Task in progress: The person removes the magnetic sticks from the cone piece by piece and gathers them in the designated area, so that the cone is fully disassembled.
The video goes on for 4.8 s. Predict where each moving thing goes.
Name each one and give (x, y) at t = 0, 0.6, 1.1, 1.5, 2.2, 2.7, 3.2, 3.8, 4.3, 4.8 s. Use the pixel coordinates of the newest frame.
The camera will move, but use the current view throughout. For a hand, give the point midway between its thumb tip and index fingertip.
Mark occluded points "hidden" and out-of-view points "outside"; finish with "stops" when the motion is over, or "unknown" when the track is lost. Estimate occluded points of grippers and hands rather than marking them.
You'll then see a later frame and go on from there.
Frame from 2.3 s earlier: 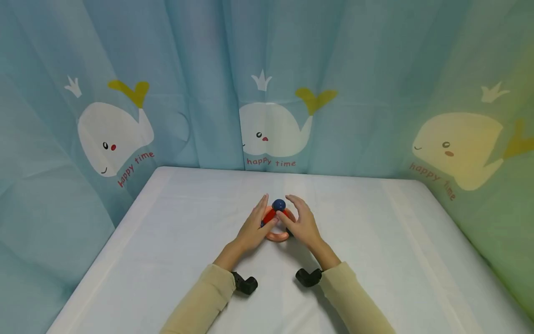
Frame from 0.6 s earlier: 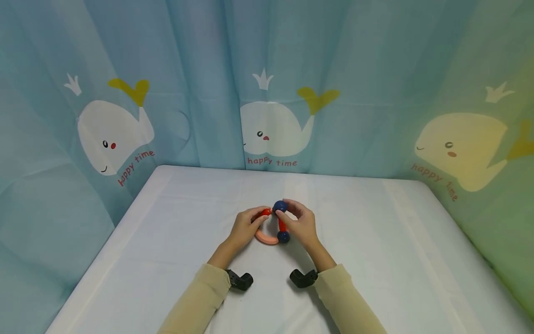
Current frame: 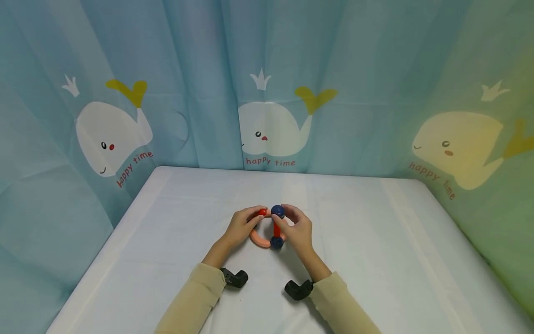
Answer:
blue magnetic ball: (278, 212) (277, 213) (277, 212) (276, 211) (277, 211) (281, 209) (282, 203) (281, 201) (280, 199) (281, 196)
red magnetic stick: (277, 229) (276, 229) (276, 228) (276, 228) (276, 225) (276, 225) (266, 219) (258, 213) hidden hidden
red magnetic stick: (262, 212) (261, 214) (260, 215) (259, 215) (259, 215) (259, 212) (258, 204) (261, 199) stops
blue magnetic ball: (276, 243) (275, 244) (275, 244) (275, 244) (275, 244) (272, 243) (261, 236) (252, 228) hidden hidden
blue magnetic ball: hidden hidden hidden (249, 222) (249, 222) (251, 218) (252, 208) (256, 201) hidden hidden
curved orange magnetic stick: (259, 241) (248, 209) stops
curved orange magnetic stick: hidden (284, 235) (284, 235) (284, 235) (284, 235) (283, 234) (275, 231) (267, 229) stops
left hand: (276, 212) (272, 212) (278, 219) (285, 223) (289, 223) (288, 224) (279, 220) (271, 212) (290, 207) (291, 207)
right hand: (287, 211) (289, 211) (292, 209) (291, 209) (286, 210) (290, 208) (292, 204) (290, 201) (289, 197) (292, 194)

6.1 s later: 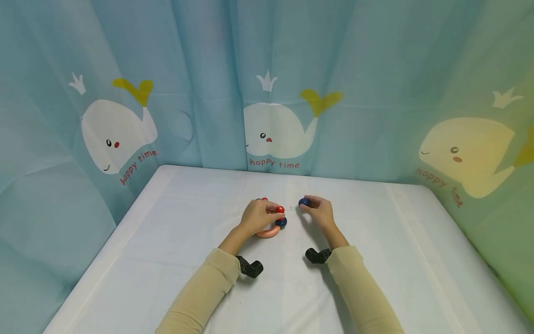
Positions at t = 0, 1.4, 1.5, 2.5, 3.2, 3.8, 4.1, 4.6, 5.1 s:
red magnetic stick: hidden (258, 218) (258, 218) (258, 217) (261, 218) (290, 218) (301, 220) (303, 224) (303, 226)
left hand: (293, 213) (267, 221) (265, 222) stops
right hand: (313, 201) (300, 222) (293, 228) (264, 220) (267, 222) (296, 223) (308, 224) (312, 228) (312, 233)

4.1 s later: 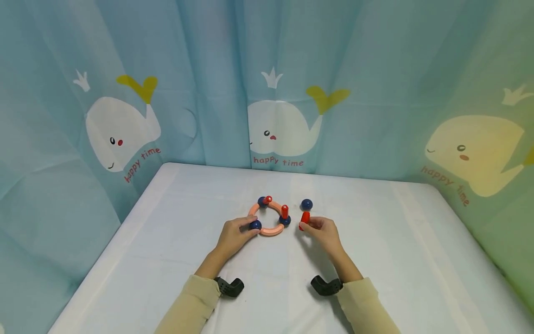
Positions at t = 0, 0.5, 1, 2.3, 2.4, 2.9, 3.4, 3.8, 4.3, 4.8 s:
red magnetic stick: (268, 199) (268, 199) (268, 199) (268, 199) (268, 199) (262, 204) (260, 207) (262, 207) (256, 209) (251, 213)
blue magnetic ball: (255, 225) (255, 225) (255, 225) (255, 227) (256, 228) (256, 233) (257, 238) (256, 243) stops
blue magnetic ball: (263, 201) (263, 201) (263, 201) (263, 201) (263, 201) (256, 207) (252, 211) (253, 210) (246, 214) (241, 218)
blue magnetic ball: (285, 221) (285, 221) (285, 221) (285, 221) (285, 221) (283, 219) (285, 219) (286, 220) (280, 218) (275, 220)
curved orange magnetic stick: (253, 211) (253, 211) (253, 211) (253, 211) (253, 211) (250, 217) (248, 231) (248, 230) (246, 233) (245, 239)
right hand: (312, 223) (317, 227) (316, 231) (320, 221) (317, 220) (280, 228) (272, 219) (267, 207) (261, 210) (257, 214)

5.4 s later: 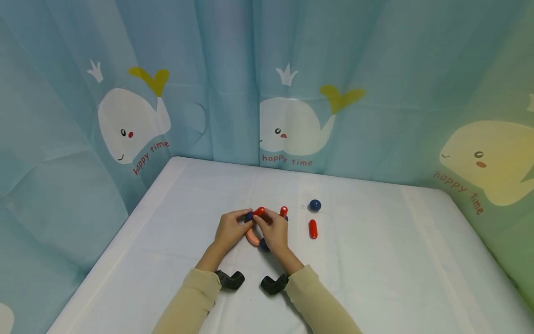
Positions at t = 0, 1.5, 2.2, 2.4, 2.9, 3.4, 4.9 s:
red magnetic stick: (259, 212) (312, 219) (325, 227) (323, 226) (322, 226) (322, 226) hidden
curved orange magnetic stick: (251, 238) (251, 238) (251, 238) (251, 238) (251, 238) hidden (258, 246)
right hand: (265, 214) (318, 223) (335, 232) (333, 232) (331, 232) (332, 232) (303, 218)

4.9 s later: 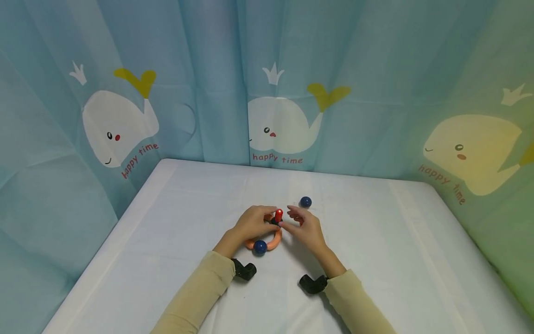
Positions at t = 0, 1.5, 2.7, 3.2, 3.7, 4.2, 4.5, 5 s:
red magnetic stick: (279, 215) (311, 209) (322, 224) stops
left hand: (290, 220) (290, 222) (290, 222) (290, 222) (290, 221) (276, 232) (267, 244) (266, 247)
right hand: (294, 215) (319, 210) (332, 226) (330, 225) (329, 226) (328, 222) (306, 230) (274, 245)

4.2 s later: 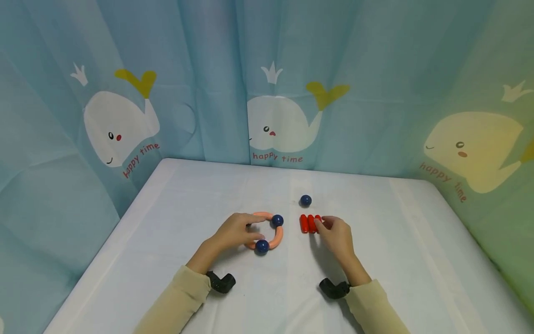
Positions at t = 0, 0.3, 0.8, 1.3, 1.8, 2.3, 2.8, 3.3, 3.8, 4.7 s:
blue magnetic ball: (262, 246) (262, 246) (262, 246) (262, 247) (262, 250) (267, 248) (272, 243) (272, 242) (273, 240) (275, 237)
blue magnetic ball: (278, 221) (278, 221) (278, 221) (278, 221) (278, 221) (272, 218) (264, 213) stops
curved orange magnetic stick: (278, 238) (278, 238) (278, 238) (279, 231) (279, 232) (278, 227) (274, 222) stops
curved orange magnetic stick: (263, 214) (263, 214) (263, 214) (263, 214) (263, 214) (256, 215) (249, 216) stops
left hand: (276, 230) (266, 243) (265, 245) (265, 248) (264, 250) (262, 251) (266, 253) (262, 233) (254, 226) (255, 229)
right hand: (327, 221) (305, 229) (274, 243) (267, 249) (269, 251) (274, 249) (279, 244) (272, 242) (257, 248) (262, 251)

